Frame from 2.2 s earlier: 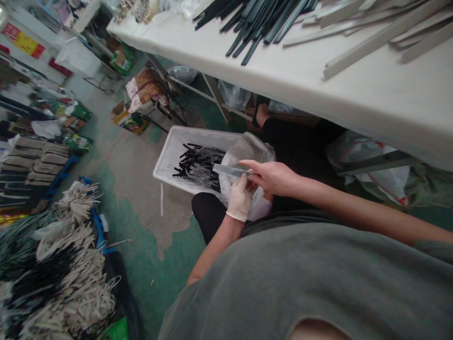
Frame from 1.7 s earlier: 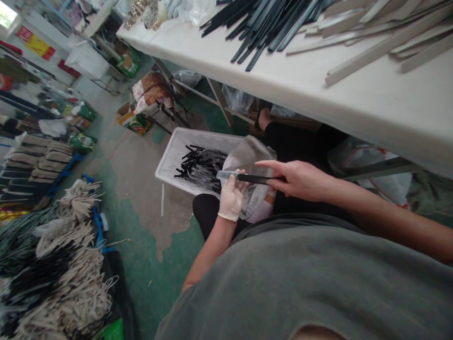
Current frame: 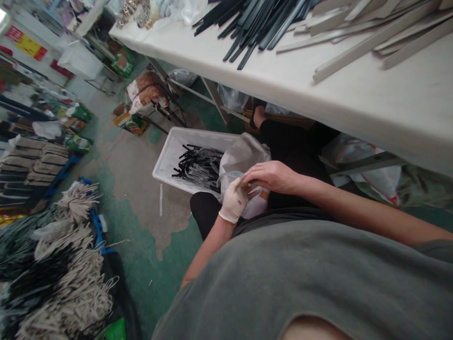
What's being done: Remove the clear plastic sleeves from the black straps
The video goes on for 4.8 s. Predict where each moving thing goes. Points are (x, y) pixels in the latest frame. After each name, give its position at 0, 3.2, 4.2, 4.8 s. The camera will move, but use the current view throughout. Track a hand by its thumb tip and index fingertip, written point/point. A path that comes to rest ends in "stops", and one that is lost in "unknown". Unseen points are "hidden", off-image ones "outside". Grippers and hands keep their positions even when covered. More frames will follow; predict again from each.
left hand: (240, 176)/(251, 175) (253, 179)/(252, 181) (236, 173)/(236, 174) (243, 178)/(240, 177)
right hand: (248, 184)/(243, 186) (291, 137)/(283, 136) (238, 162)/(232, 175) (223, 145)/(224, 151)

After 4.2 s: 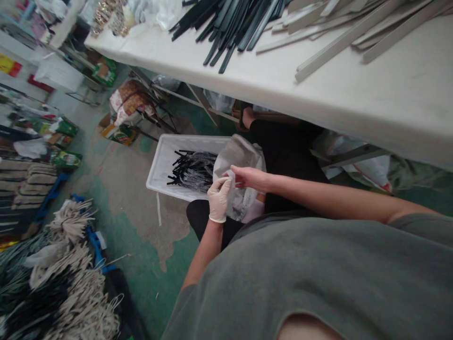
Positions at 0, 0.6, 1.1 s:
left hand: (229, 181)/(229, 181) (236, 185)/(234, 183) (246, 205)/(244, 199)
right hand: (229, 168)/(225, 182) (212, 154)/(213, 159) (204, 125)/(210, 132)

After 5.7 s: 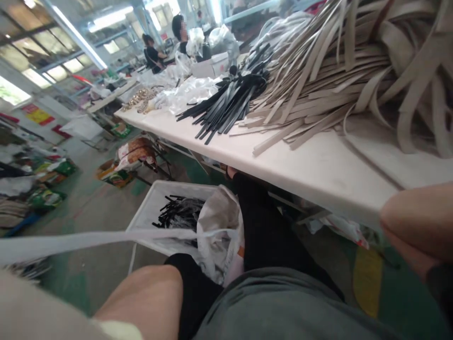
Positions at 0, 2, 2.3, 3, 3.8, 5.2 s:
clear plastic sleeve: hidden hidden hidden (194, 237) (197, 247) hidden
black strap: hidden hidden hidden (216, 218) (206, 241) (189, 227)
bunch of black straps: hidden (253, 73) (246, 95) (213, 187) (205, 229) (196, 218)

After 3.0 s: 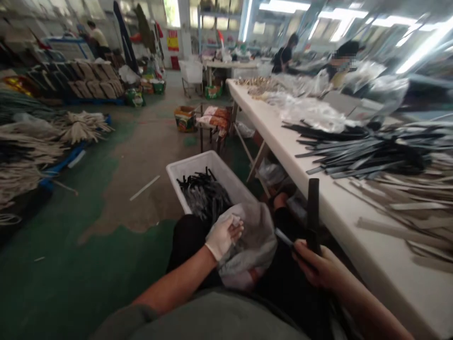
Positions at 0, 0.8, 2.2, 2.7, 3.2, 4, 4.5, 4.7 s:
clear plastic sleeve: (237, 227) (233, 235) hidden (223, 209) (231, 221) (244, 247) (234, 289) (252, 297)
black strap: (286, 240) (245, 240) (231, 212) (241, 227) (246, 234) (252, 252) (236, 284) (248, 298)
bunch of black straps: (313, 217) (252, 231) (242, 213) (250, 223) (253, 223) (288, 261) (304, 243) (307, 210)
left hand: (232, 218)/(237, 223) (239, 231)/(238, 236) unknown
right hand: (283, 243)/(289, 263) (249, 241)/(256, 255) (253, 212)/(251, 207) (247, 236)/(249, 248) (250, 238)/(248, 231) (276, 259)/(269, 258) (289, 262)/(277, 262) (290, 223)/(278, 222)

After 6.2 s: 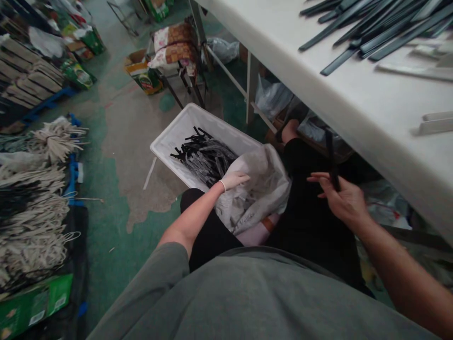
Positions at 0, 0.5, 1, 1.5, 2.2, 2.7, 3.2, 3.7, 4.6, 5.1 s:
bunch of black straps: (333, 165) (320, 179) (274, 181) (246, 190) (271, 134) (269, 136) (287, 178) (250, 191) (245, 182) (237, 183)
clear plastic sleeve: hidden (245, 193) (249, 196) (242, 191) (265, 199) (254, 190) (234, 185) (234, 197) (216, 179) (204, 176)
black strap: hidden hidden hidden hidden hidden hidden (262, 204) (249, 201) (238, 186) (233, 186)
left hand: (249, 178)/(248, 181) (247, 188)/(241, 189) (248, 194)/(245, 188) unknown
right hand: (319, 177)/(311, 174) (319, 185)/(313, 182) (267, 205)/(263, 197) (250, 213)/(258, 219) (265, 164)/(264, 168) (261, 158)/(260, 165) (263, 200)/(269, 206) (252, 197)/(252, 193) (253, 191)/(262, 203) (248, 193)/(258, 204)

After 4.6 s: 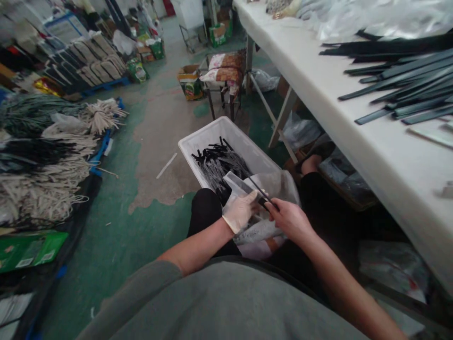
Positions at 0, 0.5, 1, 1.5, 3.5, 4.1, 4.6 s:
bunch of black straps: (263, 195) (256, 193) (262, 196) (254, 193) (310, 168) (304, 186) (315, 153)
clear plastic sleeve: (237, 184) (230, 178) (230, 181) (228, 186) (255, 228) (258, 228) (238, 150)
black strap: (256, 196) (256, 194) (260, 196) (255, 193) (254, 227) (259, 219) (230, 145)
left hand: (253, 188)/(257, 190) (248, 184)/(255, 186) (247, 184)/(252, 185) (259, 193)/(264, 193) (265, 205)/(278, 219) (260, 208)/(259, 216) (228, 138)/(223, 134)
right hand: (269, 205)/(274, 218) (264, 205)/(270, 218) (265, 206)/(272, 219) (268, 207)/(268, 211) (298, 191)/(285, 191) (299, 196)/(290, 197) (320, 163)/(318, 154)

